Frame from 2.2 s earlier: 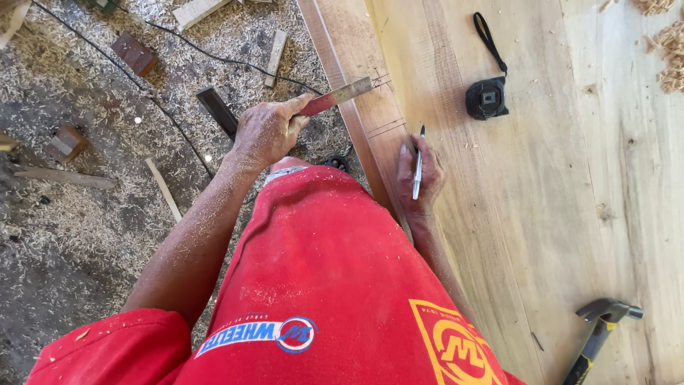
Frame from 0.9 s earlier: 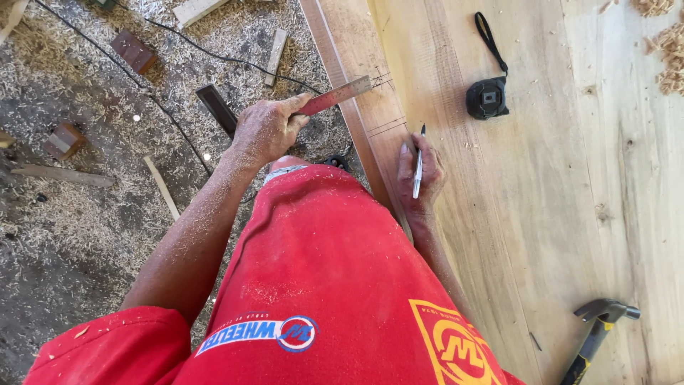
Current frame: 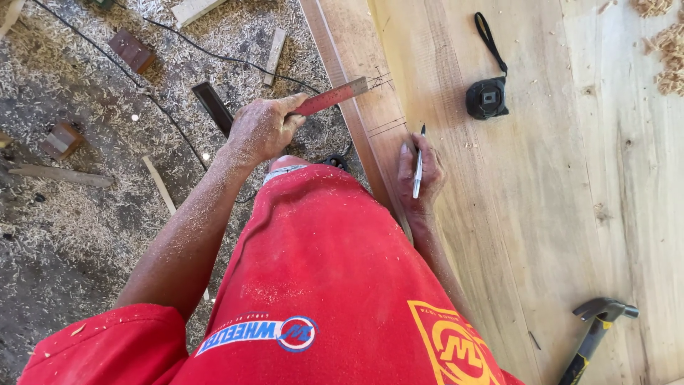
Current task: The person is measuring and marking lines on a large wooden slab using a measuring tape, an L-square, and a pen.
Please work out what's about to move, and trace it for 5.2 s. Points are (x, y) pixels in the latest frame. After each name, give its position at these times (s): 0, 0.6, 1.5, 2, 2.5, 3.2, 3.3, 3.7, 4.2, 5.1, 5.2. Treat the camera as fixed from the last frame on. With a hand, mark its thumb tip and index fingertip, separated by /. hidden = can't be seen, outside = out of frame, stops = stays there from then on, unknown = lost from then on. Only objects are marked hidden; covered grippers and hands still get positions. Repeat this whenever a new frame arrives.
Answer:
white pen with black tip: (419, 164) (419, 163) (420, 162) (436, 149) (409, 106) (409, 105) stops
right hand: (409, 147)/(416, 135) (409, 147)/(417, 135) (409, 145)/(417, 134) (414, 135)/(427, 115) (385, 89)/(404, 80) (386, 86)/(403, 79) stops

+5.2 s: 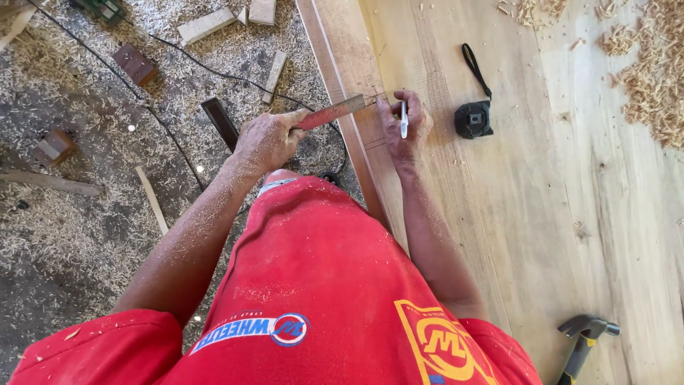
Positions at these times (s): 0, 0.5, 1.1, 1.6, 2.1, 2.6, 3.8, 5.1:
white pen with black tip: (404, 119) (405, 124) (411, 141) (413, 149) (403, 122) (401, 120) (407, 152) (398, 141)
right hand: (382, 101)/(397, 95) (383, 107)/(397, 100) (389, 126)/(403, 119) (391, 137)/(406, 127) (384, 107)/(400, 98) (382, 105)/(396, 98) (399, 131)/(405, 124) (382, 123)/(384, 124)

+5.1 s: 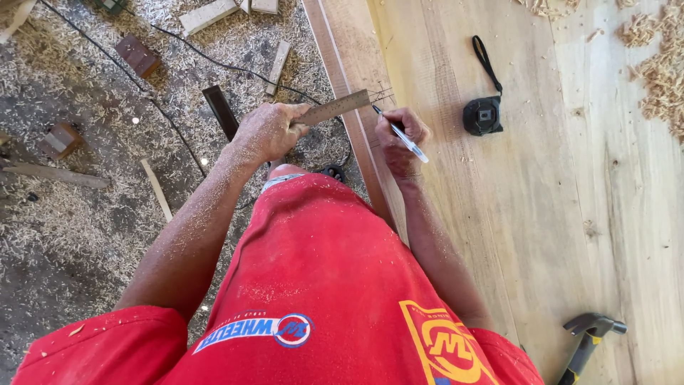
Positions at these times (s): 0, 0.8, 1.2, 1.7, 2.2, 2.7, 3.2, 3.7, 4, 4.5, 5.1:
metal L-square with black handle: (309, 117) (310, 115) (314, 116) (314, 117) (341, 147) (343, 147) (368, 128) (371, 125) stops
white pen with black tip: (401, 135) (400, 134) (405, 131) (478, 156) (428, 183) (405, 170) (443, 188) (464, 207) stops
left hand: (306, 132)/(310, 108) (307, 130)/(312, 106) (310, 130)/(317, 108) (312, 131)/(314, 106) (338, 156)/(341, 135) (339, 155)/(337, 148) (371, 133)/(369, 140) (374, 130)/(371, 136) (375, 131)/(371, 134) (377, 132)/(374, 136) (377, 136)/(370, 143)
right hand: (384, 117)/(386, 117) (386, 116)/(387, 117) (388, 112)/(390, 115) (471, 123)/(474, 120) (424, 157)/(430, 150) (389, 151)/(399, 134) (441, 154)/(439, 139) (470, 186)/(471, 172) stops

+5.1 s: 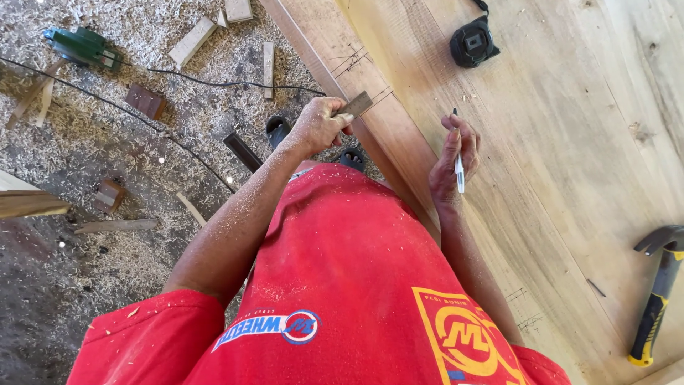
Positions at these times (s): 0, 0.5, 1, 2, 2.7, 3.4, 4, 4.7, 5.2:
metal L-square with black handle: (346, 111) (343, 113) (346, 113) (347, 119) (297, 118) (391, 115) (389, 91) stops
white pen with black tip: (458, 156) (457, 157) (456, 156) (403, 125) (491, 149) (425, 176) (431, 161) (435, 157) (436, 156)
left hand: (351, 117)/(348, 127) (349, 121)/(351, 106) (350, 122)/(352, 108) (352, 125)/(355, 127) (301, 41)/(307, 40) (324, 36)/(334, 13) (345, 43)/(351, 28) (347, 36)/(351, 23) (347, 37)/(350, 23)
right hand: (455, 132)/(453, 118) (455, 132)/(454, 118) (452, 131)/(452, 118) (383, 112)/(381, 106) (472, 123)/(452, 131) (407, 167)/(398, 174) (414, 146)/(413, 151) stops

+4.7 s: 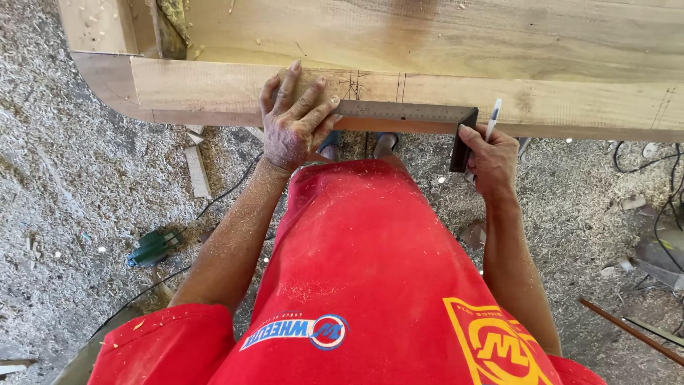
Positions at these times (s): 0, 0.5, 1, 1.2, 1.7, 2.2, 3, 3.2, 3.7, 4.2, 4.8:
metal L-square with black handle: (406, 112) (404, 111) (400, 117) (373, 115) (377, 114) (396, 117) (384, 114) (381, 110) (409, 106) (581, 109) (542, 115)
white pen with black tip: (492, 124) (492, 121) (499, 115) (421, 96) (423, 100) (456, 112) (431, 99) (423, 92) (484, 127) (603, 190) (584, 184)
left hand: (339, 114)/(333, 101) (340, 114)/(332, 102) (342, 120)/(334, 104) (340, 120)/(333, 106) (339, 119)/(334, 106) (341, 118)/(336, 106) (340, 116)/(337, 103) (340, 113)/(338, 100) (338, 108)/(334, 93) (328, 86)/(331, 68) (397, 50)/(402, 38)
right hand: (464, 129)/(464, 126) (463, 128)/(462, 129) (487, 97)/(460, 117) (402, 89)/(394, 94) (393, 103)/(395, 98) (426, 106)/(426, 104) (402, 101)/(403, 98) (397, 89)/(397, 87) (474, 136)/(463, 149) (584, 173)/(577, 178) (565, 169)/(561, 174)

